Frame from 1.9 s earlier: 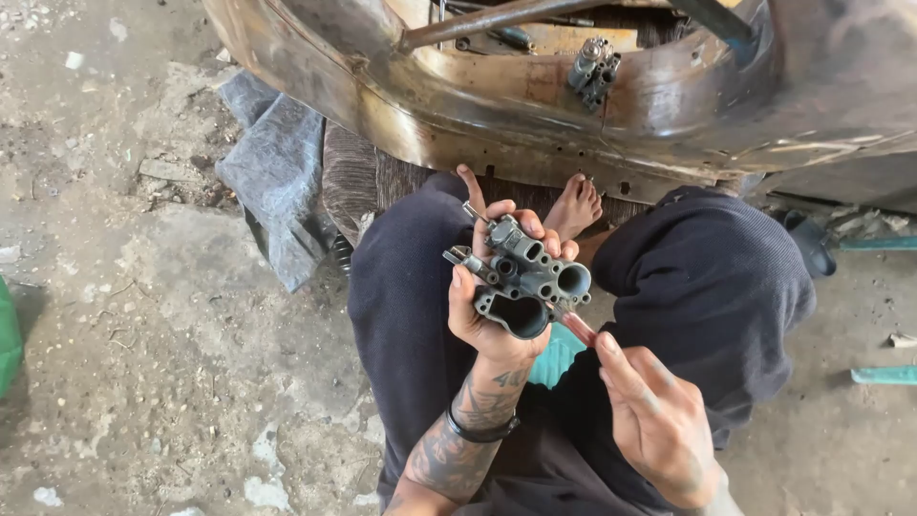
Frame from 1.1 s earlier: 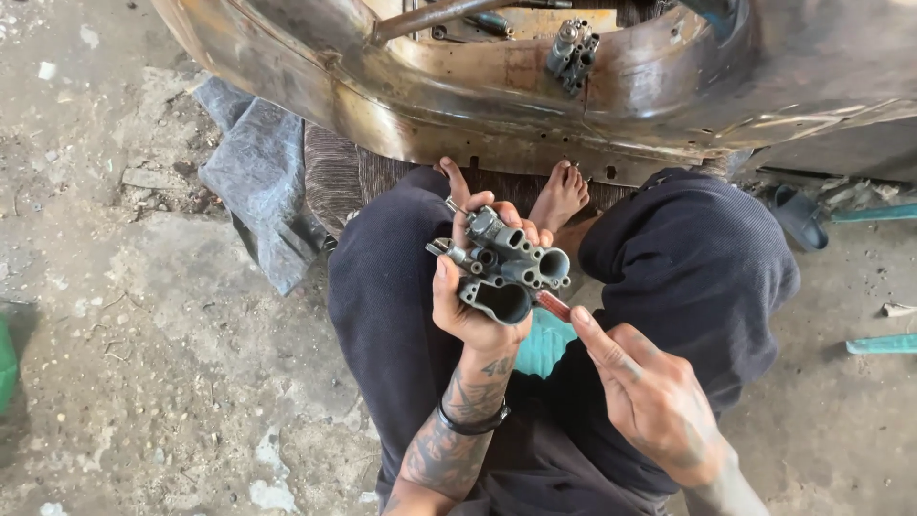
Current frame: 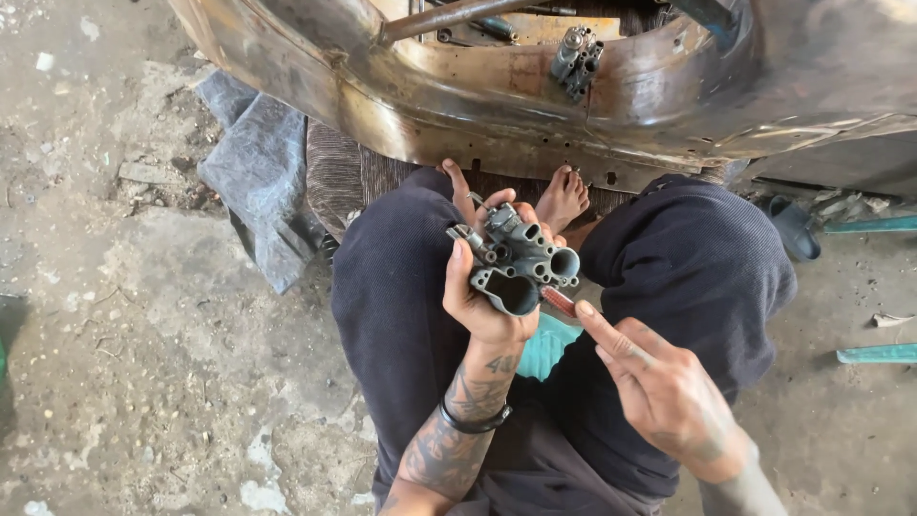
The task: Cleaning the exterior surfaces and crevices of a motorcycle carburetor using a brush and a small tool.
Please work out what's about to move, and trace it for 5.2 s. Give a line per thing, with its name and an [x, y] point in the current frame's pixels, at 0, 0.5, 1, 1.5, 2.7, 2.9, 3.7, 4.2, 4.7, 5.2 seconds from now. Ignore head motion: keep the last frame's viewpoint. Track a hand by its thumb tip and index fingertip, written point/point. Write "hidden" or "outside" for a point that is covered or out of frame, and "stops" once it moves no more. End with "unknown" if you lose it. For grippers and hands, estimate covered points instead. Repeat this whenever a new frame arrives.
gray metal carburetor body: [516, 261] [513, 263] [512, 260] [516, 265] [516, 267] [515, 266] [523, 267] [524, 268] [521, 270] [509, 290]
small red-handled wire brush: [586, 317] [585, 315] [599, 320] [597, 324] [611, 325] [595, 329] [593, 322] [594, 316] [600, 331] [590, 325]
left hand: [459, 242]/[447, 171] [456, 248]/[503, 202] [453, 245]/[499, 202] [462, 253]/[500, 204] [463, 255]/[499, 204] [463, 248]/[501, 202] [478, 262]/[499, 209] [475, 262]/[498, 209] [467, 259]/[499, 209] [439, 277]/[491, 221]
right hand: [605, 355]/[584, 305] [601, 355]/[585, 305] [623, 361]/[601, 307] [608, 364]/[596, 315] [623, 362]/[616, 315] [612, 366]/[596, 314] [609, 361]/[593, 306] [601, 350]/[596, 305] [622, 365]/[606, 317] [604, 368]/[586, 315]

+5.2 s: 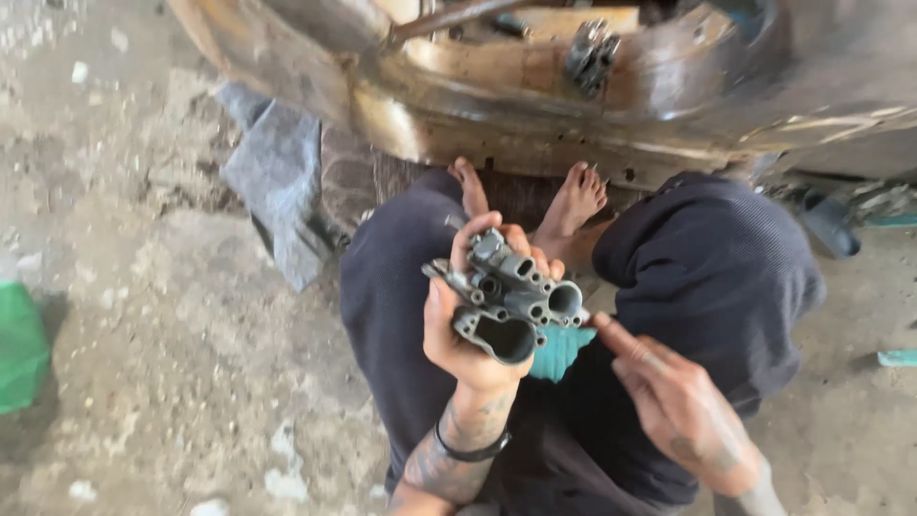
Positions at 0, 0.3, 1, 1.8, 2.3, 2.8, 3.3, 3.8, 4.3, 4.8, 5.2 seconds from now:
gray metal carburetor body: [512, 297] [492, 299] [512, 311] [519, 320] [533, 314] [529, 328] [564, 339] [634, 310] [608, 328] [509, 269] [492, 289]
small red-handled wire brush: [603, 327] [603, 334] [629, 340] [690, 303] [648, 365] [597, 338] [630, 318] [731, 292] [718, 315] [738, 296] [666, 382]
left hand: [439, 285]/[492, 226] [420, 300]/[458, 231] [454, 338]/[473, 251] [451, 313]/[515, 250] [474, 314]/[536, 245] [431, 354]/[492, 275] [485, 395]/[543, 327] [529, 292]/[585, 224] [542, 272]/[631, 224] [442, 238]/[497, 221] [423, 269]/[465, 252]
right hand: [618, 371]/[599, 317] [624, 371]/[609, 317] [629, 354]/[618, 316] [703, 314]/[691, 297] [670, 360]/[673, 348] [579, 372]/[588, 283] [579, 410]/[578, 284] [678, 373]/[658, 242] [672, 364]/[625, 273] [697, 343]/[665, 282] [651, 406]/[620, 359]

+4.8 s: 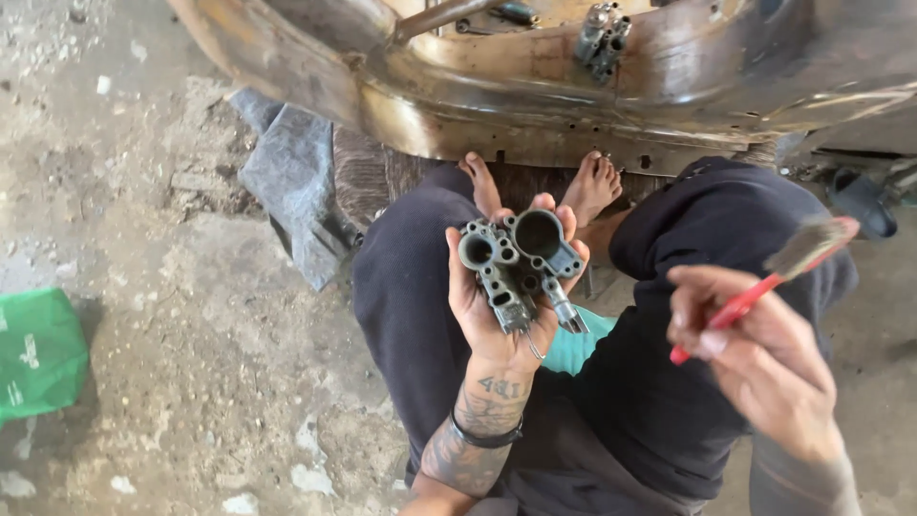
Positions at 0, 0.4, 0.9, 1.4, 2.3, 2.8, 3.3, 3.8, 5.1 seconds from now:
gray metal carburetor body: [519, 265] [501, 286] [504, 305] [487, 303] [495, 293] [501, 295] [514, 289] [518, 282] [512, 278]
small red-handled wire brush: [757, 291] [681, 379] [590, 360] [593, 350] [578, 337] [565, 330] [576, 329] [588, 335] [572, 329]
left hand: [451, 235]/[506, 217] [432, 266]/[474, 249] [438, 314]/[484, 279] [414, 307]/[459, 274] [421, 294]/[469, 264] [433, 311]/[472, 274] [441, 287]/[488, 260] [450, 271]/[498, 250] [446, 286]/[488, 254]
right hand: [712, 339]/[680, 277] [666, 403]/[634, 355] [616, 398]/[600, 345] [641, 394]/[602, 347] [626, 372]/[584, 335] [618, 364]/[571, 330] [619, 354]/[582, 327] [640, 369]/[595, 334] [619, 369]/[581, 330]

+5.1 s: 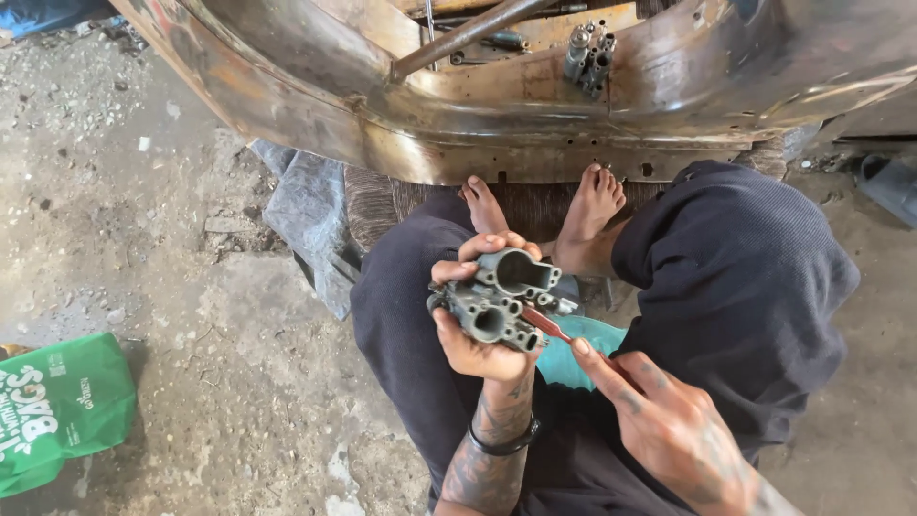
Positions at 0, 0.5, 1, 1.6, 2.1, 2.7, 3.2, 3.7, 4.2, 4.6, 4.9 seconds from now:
gray metal carburetor body: [500, 298] [506, 308] [462, 332] [480, 338] [483, 326] [489, 334] [490, 326] [481, 322] [492, 320] [498, 317] [501, 317]
small red-handled wire brush: [575, 344] [572, 348] [600, 392] [596, 382] [594, 381] [560, 367] [563, 366] [572, 371] [563, 364] [574, 363] [575, 362]
left hand: [438, 310]/[475, 277] [445, 307]/[485, 279] [392, 350]/[423, 316] [408, 345]/[446, 314] [415, 330]/[460, 301] [428, 342]/[471, 312] [428, 327]/[472, 301] [417, 320]/[460, 297] [431, 316]/[475, 293] [439, 313]/[482, 291] [441, 313]/[485, 291]
right hand: [625, 381]/[582, 344] [620, 386]/[576, 343] [638, 424]/[605, 381] [647, 425]/[600, 370] [676, 436]/[603, 374] [618, 413]/[564, 361] [629, 419]/[570, 363] [635, 421]/[579, 364] [624, 416]/[566, 358] [636, 411]/[578, 357] [639, 411]/[581, 357]

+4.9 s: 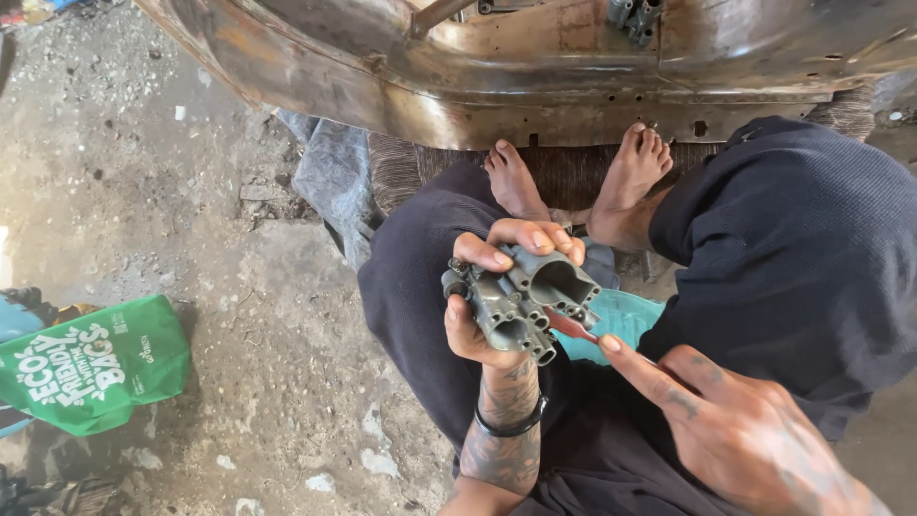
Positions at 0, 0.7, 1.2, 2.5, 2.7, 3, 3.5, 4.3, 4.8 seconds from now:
gray metal carburetor body: [521, 302] [503, 309] [515, 327] [527, 316] [529, 316] [506, 319] [509, 334] [515, 312] [523, 304]
small red-handled wire brush: [606, 344] [624, 380] [611, 372] [605, 364] [620, 378] [641, 398] [626, 400] [602, 371] [601, 357]
left hand: [456, 297]/[504, 273] [426, 300]/[471, 275] [444, 337]/[491, 302] [460, 321]/[508, 290] [460, 319]/[509, 289] [436, 325]/[484, 294] [433, 361]/[485, 314] [443, 323]/[494, 290] [460, 322]/[509, 285]
right hand: [675, 399]/[612, 339] [676, 431]/[631, 370] [655, 421]/[615, 365] [672, 422]/[607, 356] [682, 424]/[625, 373] [692, 462]/[651, 389] [639, 497]/[627, 389] [658, 420]/[603, 365] [658, 409]/[598, 351]

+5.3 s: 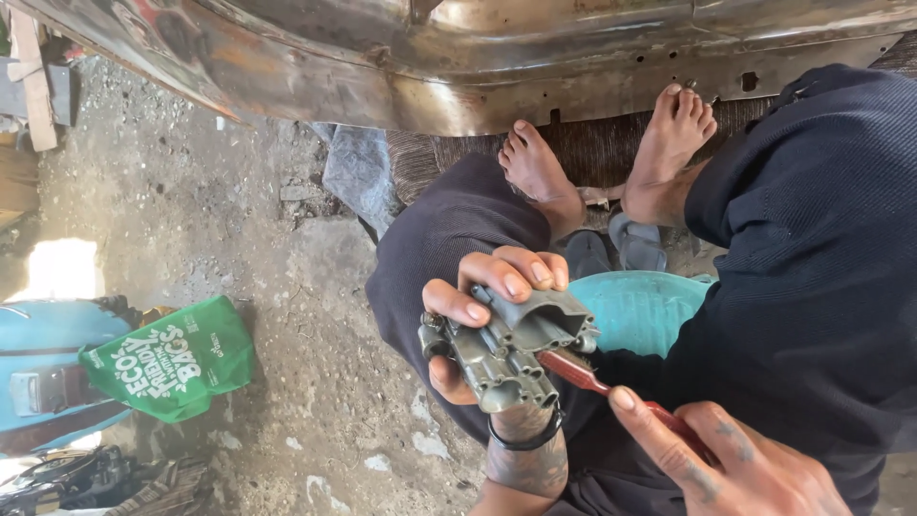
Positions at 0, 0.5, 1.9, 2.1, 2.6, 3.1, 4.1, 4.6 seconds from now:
gray metal carburetor body: [512, 344] [510, 342] [558, 349] [571, 352] [634, 333] [610, 294] [526, 294] [514, 323]
small red-handled wire brush: [622, 397] [625, 401] [606, 447] [604, 424] [675, 422] [699, 426] [651, 339] [649, 378]
left hand: [436, 365]/[481, 324] [433, 356]/[480, 317] [488, 339]/[556, 321] [505, 338]/[572, 322] [609, 300]/[662, 303] [570, 253]/[621, 253] [459, 297]/[504, 265] [438, 320]/[481, 295]
right hand: [625, 479]/[624, 381] [655, 456]/[625, 389] [624, 453]/[591, 386] [621, 426]/[590, 379] [661, 406]/[674, 387] [690, 431]/[666, 359] [690, 373]/[656, 327] [679, 412]/[655, 361]

